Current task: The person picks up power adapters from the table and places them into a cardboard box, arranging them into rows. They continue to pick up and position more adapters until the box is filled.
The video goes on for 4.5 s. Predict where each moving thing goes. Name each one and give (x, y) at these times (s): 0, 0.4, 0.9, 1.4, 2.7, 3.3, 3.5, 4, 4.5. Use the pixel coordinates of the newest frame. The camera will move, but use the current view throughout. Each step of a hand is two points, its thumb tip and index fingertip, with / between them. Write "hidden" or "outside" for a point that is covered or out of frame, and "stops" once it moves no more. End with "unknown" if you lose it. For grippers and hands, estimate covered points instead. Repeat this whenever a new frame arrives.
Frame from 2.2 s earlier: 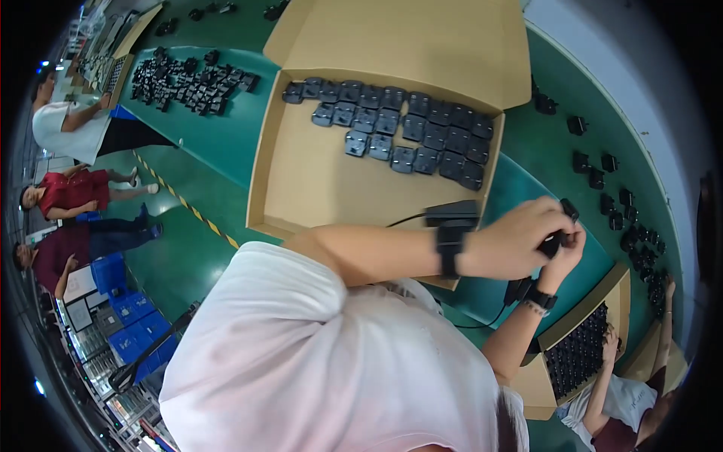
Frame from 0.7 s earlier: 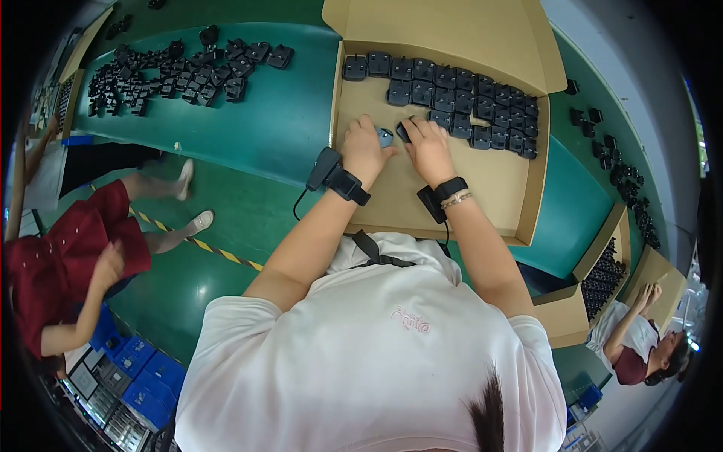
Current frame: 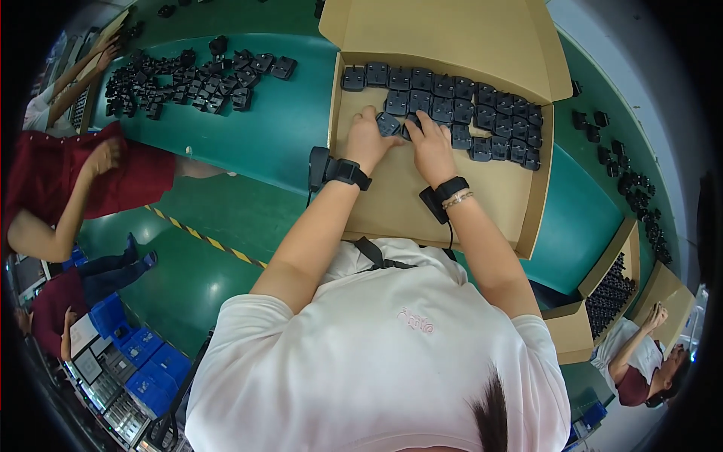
black power adapter: hidden hidden hidden (559, 114) (344, 97) (349, 96) stops
black power adapter: hidden hidden hidden (579, 125) (369, 101) (369, 99) stops
left hand: (399, 140)/(374, 113) (405, 140)/(375, 107) (511, 169)/(510, 146) (574, 124)/(569, 114) (345, 113)/(358, 88) (348, 103)/(350, 88) (349, 100)/(351, 89) (346, 101)/(354, 84) (347, 103)/(349, 100)
right hand: (418, 138)/(408, 120) (422, 140)/(411, 121) (574, 143)/(585, 135) (570, 124)/(577, 114) (368, 114)/(373, 96) (366, 114)/(370, 97) (367, 109)/(371, 95) (375, 109)/(373, 96) (377, 105)/(376, 98)

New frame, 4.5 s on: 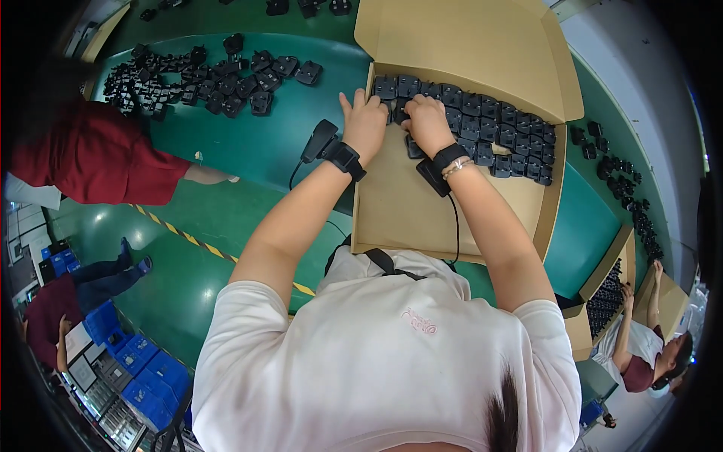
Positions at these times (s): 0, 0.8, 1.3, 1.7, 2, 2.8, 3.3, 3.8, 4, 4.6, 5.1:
black power adapter: (403, 111) (402, 112) (398, 111) (398, 111) (397, 110) (398, 109) (399, 110) (440, 115) (416, 146) (397, 115) (398, 107)
left hand: (379, 117)/(380, 113) (372, 122)/(376, 117) (366, 122)/(371, 111) (371, 124)/(372, 111) (377, 129)/(372, 119) (374, 131)/(383, 111) (372, 118)/(374, 111) (371, 116)/(381, 96) (405, 155)/(422, 121) (413, 122)/(391, 109) (412, 104)/(389, 92)
right hand: (407, 120)/(408, 113) (409, 119)/(405, 118) (408, 122)/(403, 121) (405, 121)/(403, 116) (403, 123)/(400, 113) (403, 123)/(398, 109) (404, 121)/(400, 109) (443, 132)/(446, 119) (426, 153)/(422, 139) (455, 133)/(457, 121) (481, 150)/(482, 145)

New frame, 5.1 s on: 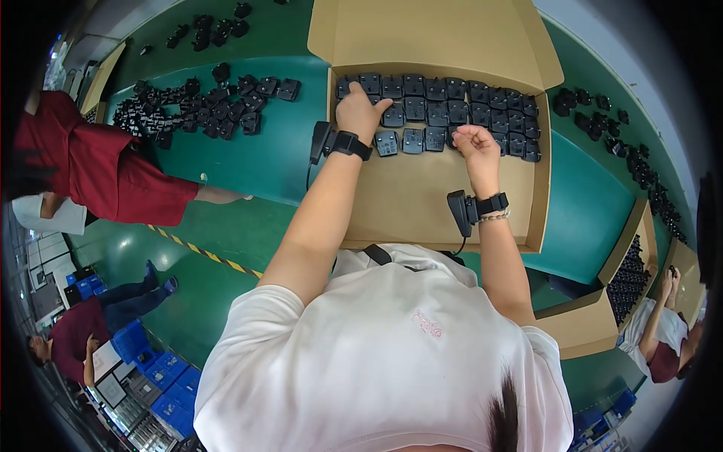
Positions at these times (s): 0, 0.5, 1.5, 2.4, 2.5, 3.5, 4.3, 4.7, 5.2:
black power adapter: hidden hidden (592, 117) (326, 172) (326, 171) (390, 156) (382, 157) (391, 163) (379, 160)
black power adapter: hidden hidden (617, 141) (365, 163) (363, 166) (407, 165) (405, 171) (414, 164) (442, 179)
left hand: (386, 102)/(362, 95) (363, 119)/(365, 95) (587, 133)/(581, 108) (335, 170)/(324, 156) (336, 169)/(325, 155) (397, 150)/(387, 137) (389, 163)/(377, 144) (401, 158)/(393, 145) (390, 160)/(375, 141)
right hand: (456, 135)/(457, 129) (529, 147)/(531, 141) (613, 142)/(619, 134) (363, 173)/(368, 149) (361, 178)/(365, 152) (396, 172)/(408, 154) (399, 181)/(404, 157) (405, 176)/(414, 154) (436, 187)/(445, 166)

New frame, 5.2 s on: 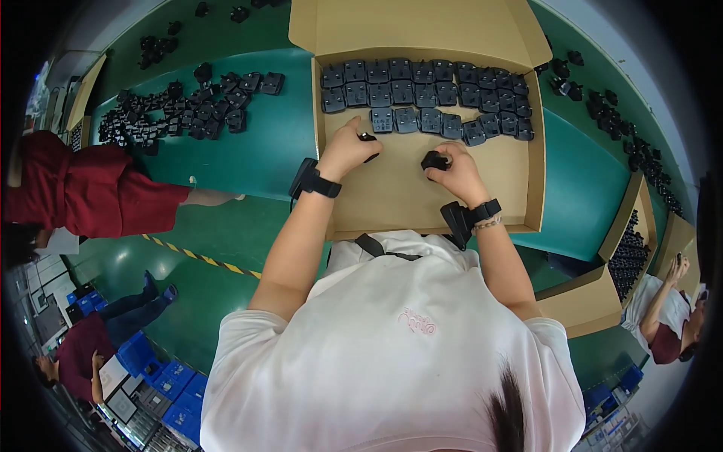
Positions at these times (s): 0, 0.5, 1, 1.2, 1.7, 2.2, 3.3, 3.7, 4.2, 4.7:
black power adapter: (368, 147) (417, 194) stops
black power adapter: (435, 162) (448, 175) (453, 179) stops
left hand: (379, 146)/(363, 128) (423, 206)/(420, 178) (427, 141)/(431, 111) (426, 135)/(426, 109) stops
right hand: (429, 170)/(436, 148) (444, 186)/(449, 162) (454, 137)/(454, 106) (452, 136)/(450, 107) (453, 134)/(453, 109) (453, 133)/(451, 111) (450, 118)/(450, 107) (472, 112)/(479, 106) (453, 125)/(462, 124) (451, 125)/(461, 127)

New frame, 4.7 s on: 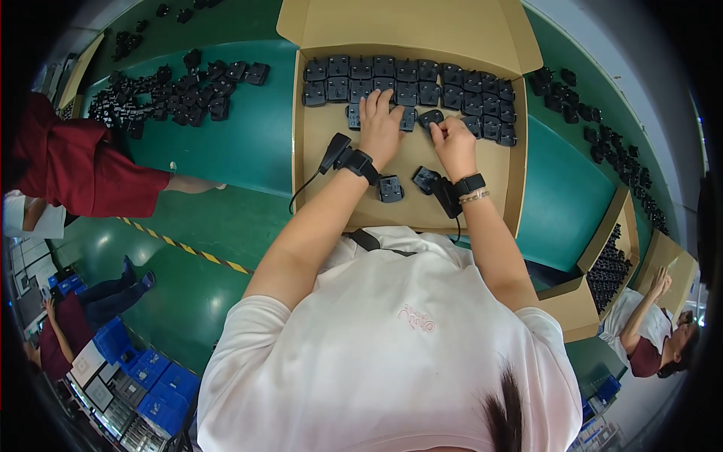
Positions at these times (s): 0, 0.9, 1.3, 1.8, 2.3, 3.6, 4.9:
black power adapter: hidden hidden (449, 125) (451, 136) (417, 143) hidden (455, 139)
right hand: (429, 125)/(439, 127) (436, 129)/(439, 120) (441, 130)/(444, 117) (447, 129)/(451, 117) (415, 152)/(412, 115) (414, 126)/(412, 119) (425, 183)/(434, 158)

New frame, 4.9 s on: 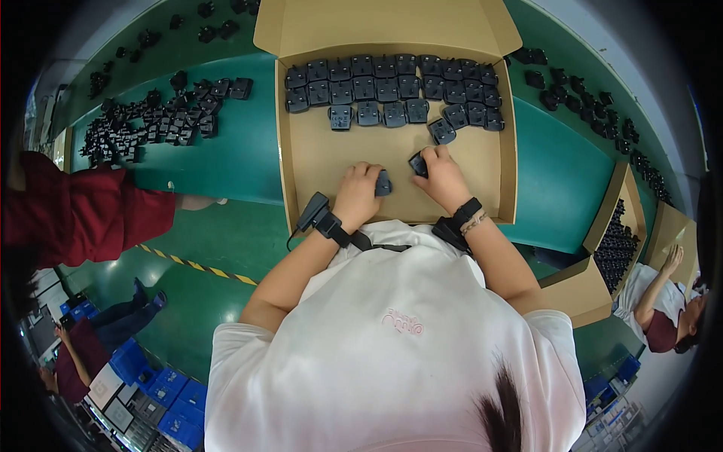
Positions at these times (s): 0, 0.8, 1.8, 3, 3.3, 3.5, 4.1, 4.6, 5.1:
black power adapter: (381, 183) hidden hidden hidden hidden hidden (358, 171) stops
black power adapter: (442, 131) (434, 124) (431, 112) stops
left hand: (376, 197)/(376, 166) (413, 126)/(425, 108) (417, 126)/(426, 108) (423, 125)/(426, 105) (422, 124)/(426, 102) (419, 133)/(423, 109) (330, 165)/(318, 142) (347, 135)/(337, 109) (373, 131)/(358, 105)
right hand: (417, 179)/(423, 153) (436, 140)/(432, 125) (455, 131)/(457, 111) (492, 131)/(498, 119) (504, 141)/(512, 126) (500, 138)/(507, 121) (495, 134)/(502, 114) (430, 125)/(421, 106) (392, 132)/(386, 112)

